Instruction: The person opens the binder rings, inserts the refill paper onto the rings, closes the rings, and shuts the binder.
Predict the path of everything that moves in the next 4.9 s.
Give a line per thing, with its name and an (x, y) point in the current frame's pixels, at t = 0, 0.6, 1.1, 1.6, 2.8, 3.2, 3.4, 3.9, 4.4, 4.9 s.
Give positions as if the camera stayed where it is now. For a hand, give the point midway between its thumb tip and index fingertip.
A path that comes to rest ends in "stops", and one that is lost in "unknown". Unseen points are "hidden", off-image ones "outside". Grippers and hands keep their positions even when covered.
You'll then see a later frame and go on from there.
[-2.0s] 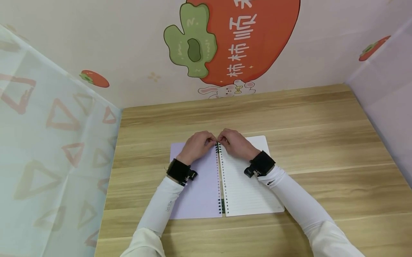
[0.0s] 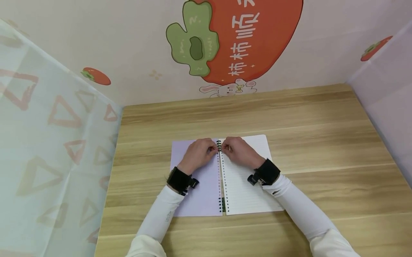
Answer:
left hand: (214, 152) (212, 171) (217, 199) (218, 200) (220, 200) (219, 200) (220, 206) (220, 213) (213, 203) (172, 194)
right hand: (219, 151) (225, 164) (228, 199) (225, 200) (222, 199) (222, 199) (225, 203) (226, 211) (226, 207) (237, 188)

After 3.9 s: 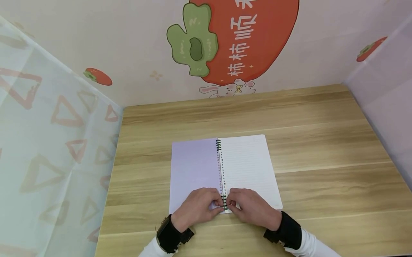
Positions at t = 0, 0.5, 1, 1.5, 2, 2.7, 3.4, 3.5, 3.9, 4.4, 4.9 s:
purple ring binder notebook: (223, 174) (222, 175) (222, 175) (221, 174) (221, 167) (228, 163) (248, 160) (249, 160) (249, 159) (249, 160) hidden
left hand: (220, 211) (213, 201) (172, 192) (167, 203) (170, 198) (194, 189) (251, 187) (256, 187) (256, 189) (227, 178) unknown
right hand: (226, 209) (225, 204) (237, 186) (244, 181) (243, 172) (245, 156) (247, 131) (247, 133) (256, 135) (266, 142) unknown

